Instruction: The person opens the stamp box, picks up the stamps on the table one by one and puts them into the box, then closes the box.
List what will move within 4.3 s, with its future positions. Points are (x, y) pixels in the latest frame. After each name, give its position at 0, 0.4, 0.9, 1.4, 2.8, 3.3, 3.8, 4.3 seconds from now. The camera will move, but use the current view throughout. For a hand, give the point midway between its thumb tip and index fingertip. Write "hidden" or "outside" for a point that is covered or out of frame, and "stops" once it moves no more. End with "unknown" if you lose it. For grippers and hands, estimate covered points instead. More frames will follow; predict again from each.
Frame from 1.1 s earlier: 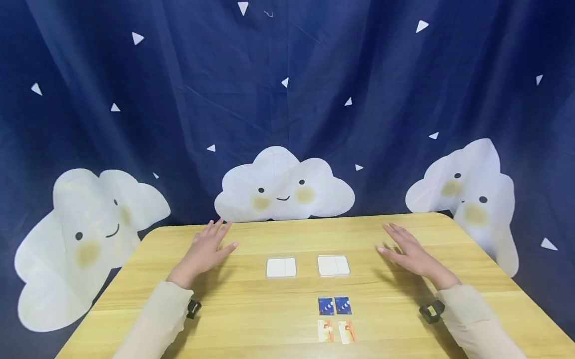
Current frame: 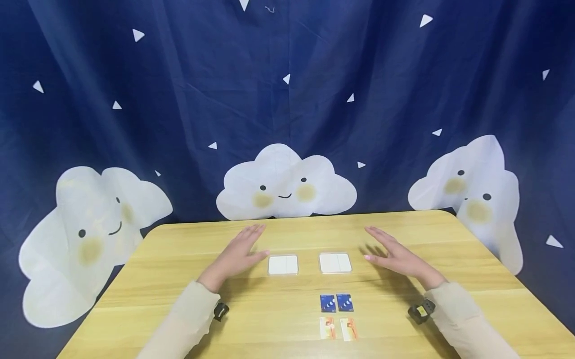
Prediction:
left hand: (264, 239) (280, 242) (299, 246) (312, 251) (322, 261) (322, 266) stops
right hand: (367, 244) (360, 245) (353, 249) (346, 253) (344, 259) (343, 262) stops

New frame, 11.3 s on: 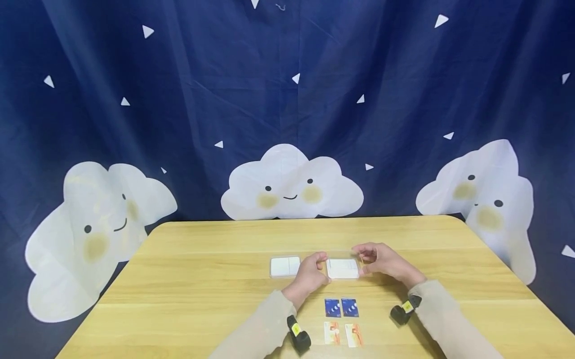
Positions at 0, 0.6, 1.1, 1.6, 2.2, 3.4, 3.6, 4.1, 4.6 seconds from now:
transparent plastic box lid: (346, 262) (343, 251) (339, 247) stops
right hand: (355, 263) (354, 250) (350, 246) (349, 246) (348, 246) (346, 246) (347, 246) (347, 244) (349, 240)

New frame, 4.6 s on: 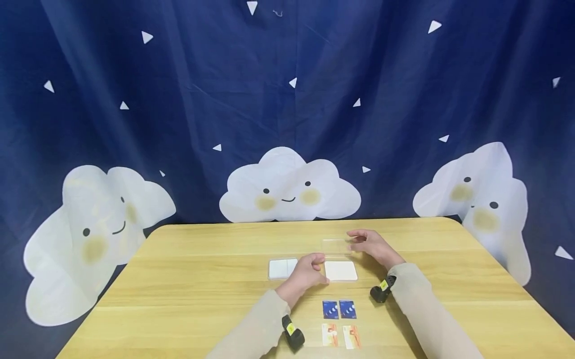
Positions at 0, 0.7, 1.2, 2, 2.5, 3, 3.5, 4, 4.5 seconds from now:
left hand: (326, 271) (308, 262) (286, 257) (268, 259) (265, 263) (266, 267) stops
right hand: (347, 242) (327, 246) (311, 250) (290, 259) (290, 263) (290, 267) stops

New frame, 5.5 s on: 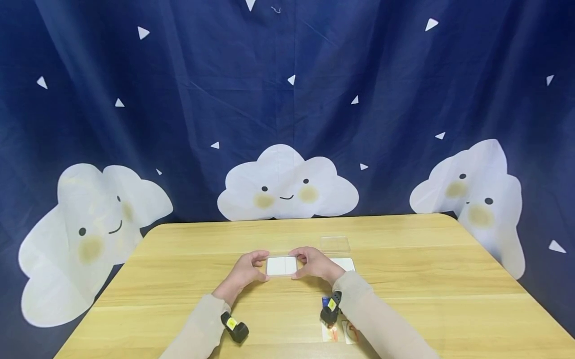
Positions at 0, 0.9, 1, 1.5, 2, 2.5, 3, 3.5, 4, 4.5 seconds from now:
transparent plastic box lid: (281, 264) (282, 265) (282, 265) (281, 265) (281, 262) (282, 256) (282, 247) stops
right hand: (288, 268) (288, 269) (288, 269) (288, 268) (291, 264) (291, 258) (289, 247) stops

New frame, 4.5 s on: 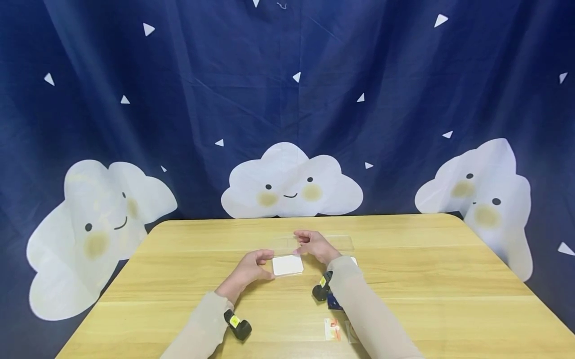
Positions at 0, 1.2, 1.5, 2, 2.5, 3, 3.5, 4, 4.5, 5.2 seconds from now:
right hand: (293, 244) (293, 245) (295, 244) (300, 235) (315, 235) (336, 243) (348, 263) (350, 282) (355, 294) (353, 301)

